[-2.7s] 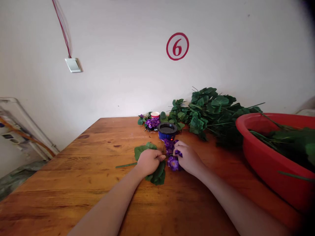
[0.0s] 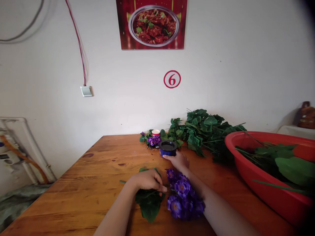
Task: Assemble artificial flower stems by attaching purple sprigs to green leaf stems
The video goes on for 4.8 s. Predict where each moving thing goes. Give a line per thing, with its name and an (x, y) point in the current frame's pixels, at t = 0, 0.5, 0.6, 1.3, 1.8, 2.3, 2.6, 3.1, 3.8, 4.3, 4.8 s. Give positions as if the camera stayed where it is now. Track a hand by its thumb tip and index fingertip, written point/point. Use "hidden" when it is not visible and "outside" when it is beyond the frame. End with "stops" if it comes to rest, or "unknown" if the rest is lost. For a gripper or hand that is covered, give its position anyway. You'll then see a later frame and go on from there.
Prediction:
purple artificial flower bunch with green leaves: (166, 194) (166, 194) (166, 194) (166, 193) (167, 193) (166, 194) (166, 193) (167, 194) (167, 190) (170, 183) (170, 184)
left hand: (168, 192)/(163, 196) (168, 192)/(163, 195) (168, 192)/(163, 195) (168, 190)/(163, 195) (169, 191)/(164, 196) (168, 191)/(164, 195) (168, 191)/(164, 195) (168, 191)/(164, 195) (169, 185)/(163, 190) (172, 178)/(162, 184) (172, 177)/(163, 183)
right hand: (165, 156)/(172, 152) (165, 156)/(172, 152) (165, 155)/(172, 152) (166, 154)/(177, 146) (166, 154)/(171, 147) (166, 153)/(173, 147) (167, 153)/(173, 147) (167, 153)/(174, 147) (173, 156)/(177, 153) (176, 159)/(176, 153) (175, 163)/(174, 151)

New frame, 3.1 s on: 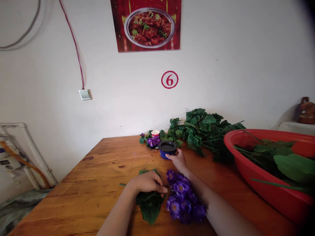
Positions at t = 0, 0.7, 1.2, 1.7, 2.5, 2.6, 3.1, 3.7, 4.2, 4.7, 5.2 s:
purple artificial flower bunch with green leaves: (166, 195) (166, 192) (170, 184) stops
left hand: (168, 193)/(164, 196) (169, 187)/(163, 191) (171, 179)/(162, 185) stops
right hand: (167, 154)/(173, 147) (173, 156)/(176, 153) (176, 160)/(176, 154) (174, 163)/(173, 152) (174, 162)/(174, 152) (174, 162)/(174, 152) (174, 162)/(174, 152) (174, 163)/(174, 153) (174, 163)/(172, 152) (173, 161)/(172, 153) (173, 160)/(173, 153)

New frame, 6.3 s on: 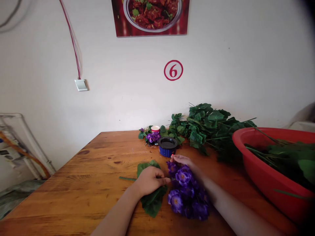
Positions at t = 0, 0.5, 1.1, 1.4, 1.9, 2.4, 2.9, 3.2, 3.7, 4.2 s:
purple artificial flower bunch with green leaves: (168, 186) (169, 186) (169, 186) (169, 187) (169, 185) (169, 184) (168, 182) (169, 182) (167, 175) (165, 171)
left hand: (170, 180)/(159, 185) (170, 180)/(160, 185) (170, 181)/(159, 185) (172, 186)/(163, 188) (173, 185)/(166, 185) (173, 182)/(167, 185) (170, 183)/(167, 184) (170, 180)/(166, 183) (168, 170)/(161, 175) (165, 165)/(164, 167)
right hand: (174, 157)/(172, 159) (174, 160)/(176, 163) (175, 161)/(176, 163) (179, 155)/(177, 152) (175, 165)/(179, 174) (171, 176)/(176, 182) (169, 180)/(179, 185) (169, 177)/(175, 180) (178, 154)/(177, 162) (180, 157)/(178, 154)

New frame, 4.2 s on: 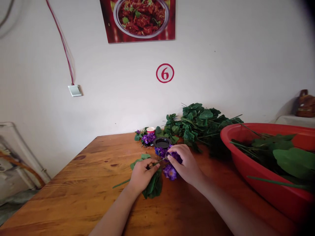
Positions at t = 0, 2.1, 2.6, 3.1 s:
purple artificial flower bunch with green leaves: (158, 169) (141, 154) (144, 150) (150, 147)
left hand: (159, 164)/(158, 166) (136, 156)/(141, 161) unknown
right hand: (172, 155)/(170, 152) (151, 207)/(147, 207) (157, 186)/(162, 192) (155, 185)/(153, 187)

